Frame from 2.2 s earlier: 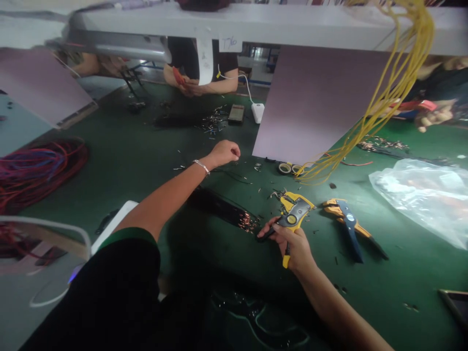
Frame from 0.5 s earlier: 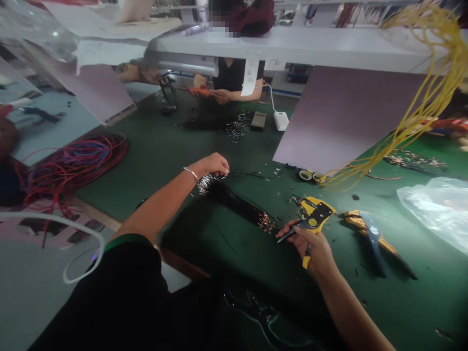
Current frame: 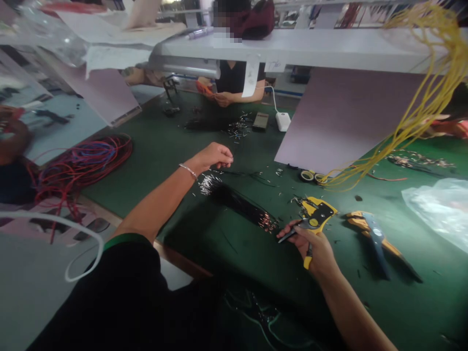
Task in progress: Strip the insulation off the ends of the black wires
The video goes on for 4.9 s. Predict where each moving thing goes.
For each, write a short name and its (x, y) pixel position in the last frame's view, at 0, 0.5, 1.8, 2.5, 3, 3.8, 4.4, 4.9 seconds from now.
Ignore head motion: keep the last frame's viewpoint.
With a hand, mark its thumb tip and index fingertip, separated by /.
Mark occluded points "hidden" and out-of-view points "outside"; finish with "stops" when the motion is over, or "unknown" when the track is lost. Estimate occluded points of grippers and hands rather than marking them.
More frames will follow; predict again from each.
yellow and black wire stripper: (315, 218) (320, 218) (341, 216) (326, 214) (327, 215) (332, 216) (332, 217) (323, 222)
short black wire: (228, 168) (281, 214) (281, 226) (286, 223) (297, 216) (288, 219) (283, 216) (270, 191)
left hand: (234, 162)/(232, 162) (278, 213)/(281, 219) (286, 230)/(286, 230) (300, 234)/(312, 227) (299, 202)/(301, 208) (293, 218)/(292, 221) (287, 221)/(287, 220) (277, 198)/(277, 197)
right hand: (296, 227)/(294, 225) (297, 228)/(295, 222) (317, 221)/(313, 220) (309, 223)/(305, 220) (308, 223)/(304, 222) (311, 222)/(306, 222) (311, 223)/(307, 222) (302, 234)/(299, 231)

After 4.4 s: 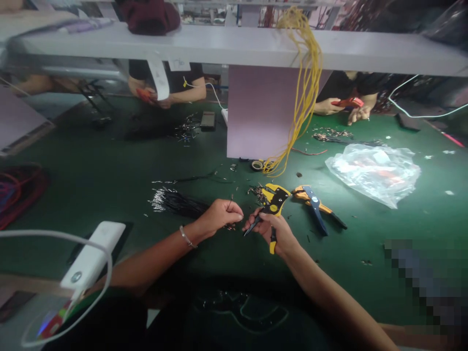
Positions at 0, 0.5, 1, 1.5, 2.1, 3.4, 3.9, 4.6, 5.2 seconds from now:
yellow and black wire stripper: (274, 204) (268, 211) (263, 218) (264, 216) (260, 215) (260, 212) (258, 209) (258, 205) (264, 228)
short black wire: (238, 214) (219, 195) (221, 198) (224, 203) (237, 217) (236, 216) (235, 215) (223, 199) (233, 211)
left hand: (242, 219)/(242, 217) (227, 200)/(228, 199) (227, 201)/(227, 202) (227, 206)/(229, 209) (243, 221)/(238, 228) (239, 221)/(239, 225) (237, 219)/(238, 223) (235, 206)/(235, 208) (235, 213)/(236, 216)
right hand: (260, 214)/(257, 214) (255, 228)/(252, 226) (251, 236)/(248, 232) (250, 232)/(248, 227) (246, 230)/(245, 226) (242, 223)/(245, 226) (240, 219)/(243, 228) (246, 218)/(247, 221) (253, 251)/(250, 245)

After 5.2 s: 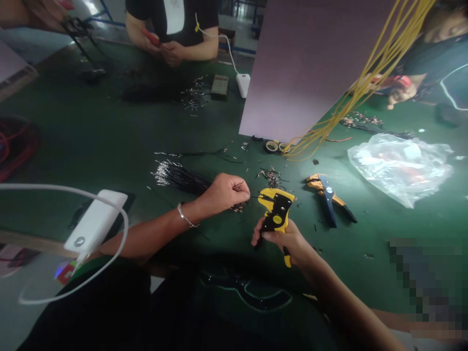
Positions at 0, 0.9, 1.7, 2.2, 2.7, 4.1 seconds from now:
yellow and black wire stripper: (277, 214) (276, 218) (281, 222) (275, 214) (282, 208) (287, 189)
left hand: (247, 195)/(247, 198) (247, 200)/(248, 202) (250, 205)/(251, 208) (251, 196)/(250, 198) (248, 190)/(247, 193) (245, 198)/(249, 204)
right hand: (263, 236)/(260, 229) (261, 241)/(260, 238) (263, 244)/(267, 243) (255, 230)/(261, 231) (259, 221)/(264, 222) (263, 202)/(266, 198)

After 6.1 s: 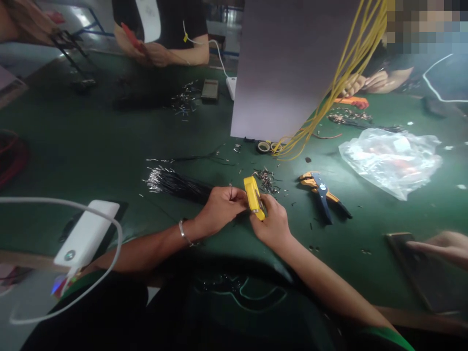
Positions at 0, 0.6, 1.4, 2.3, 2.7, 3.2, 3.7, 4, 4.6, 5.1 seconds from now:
yellow and black wire stripper: (254, 198) (256, 198) (260, 196) (276, 188) (279, 189) (284, 190) (291, 186) (288, 186) (269, 195) (265, 200)
short black wire: (238, 199) (239, 198) (242, 198) (231, 183) (242, 187) (234, 162) hidden hidden hidden hidden
short black wire: hidden hidden hidden hidden hidden hidden (229, 168) (253, 169) (241, 175) (237, 177)
left hand: (255, 203)/(247, 208) (253, 204)/(252, 206) (252, 203)/(254, 205) (233, 187)/(234, 189) (242, 194)/(245, 196) (236, 165)/(239, 167) (233, 171)/(233, 175) (254, 174)/(255, 177) (244, 183)/(246, 182) (240, 188)/(241, 189)
right hand: (255, 212)/(253, 201) (255, 212)/(254, 206) (253, 208)/(259, 215) (259, 198)/(261, 205) (262, 199)/(263, 203) (265, 199)/(264, 198) (273, 195)/(270, 193) (271, 197)/(267, 195) (256, 214)/(255, 208) (256, 225)/(250, 219)

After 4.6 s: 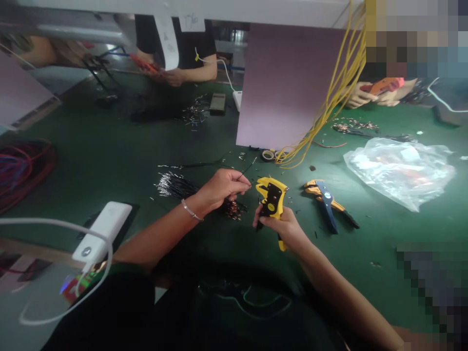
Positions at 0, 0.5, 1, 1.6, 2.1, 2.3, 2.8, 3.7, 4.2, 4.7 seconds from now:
left hand: (248, 188)/(250, 188) (244, 193)/(245, 195) (243, 197)/(244, 198) (244, 197)/(244, 197) (242, 198)/(244, 197) (242, 197)/(244, 198) (243, 196)/(244, 196) (245, 191)/(243, 192) stops
right hand: (260, 219)/(258, 213) (259, 229)/(253, 223) (260, 231)/(255, 227) (259, 231)/(257, 228) (256, 229)/(260, 230) (255, 228)/(260, 228) (255, 226)/(258, 227) (252, 224)/(258, 225) (251, 220)/(257, 221) (254, 222)/(257, 221)

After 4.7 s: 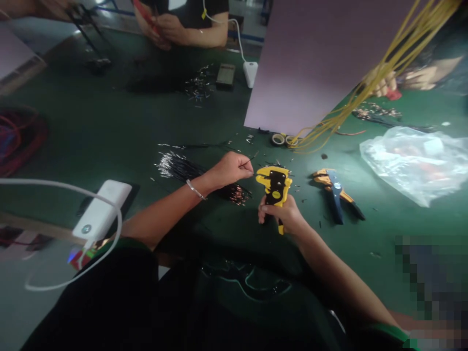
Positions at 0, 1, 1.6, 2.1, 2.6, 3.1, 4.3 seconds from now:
yellow and black wire stripper: (276, 188) (302, 185) (312, 184) (312, 183) (292, 187) (287, 188) (282, 191)
short black wire: (247, 165) (260, 178) (264, 190) (254, 171) (251, 168) (256, 177) (257, 177)
left hand: (255, 175)/(254, 176) (258, 180)/(257, 186) (264, 190)/(263, 196) (262, 182)/(261, 183) (263, 179)/(259, 181) (267, 188)/(262, 189) (268, 194)/(265, 193)
right hand: (264, 209)/(266, 208) (275, 199)/(277, 194) (282, 197)/(285, 192) (283, 195)/(286, 188) (272, 202)/(273, 197) (268, 208)/(268, 196) (262, 202)/(264, 207)

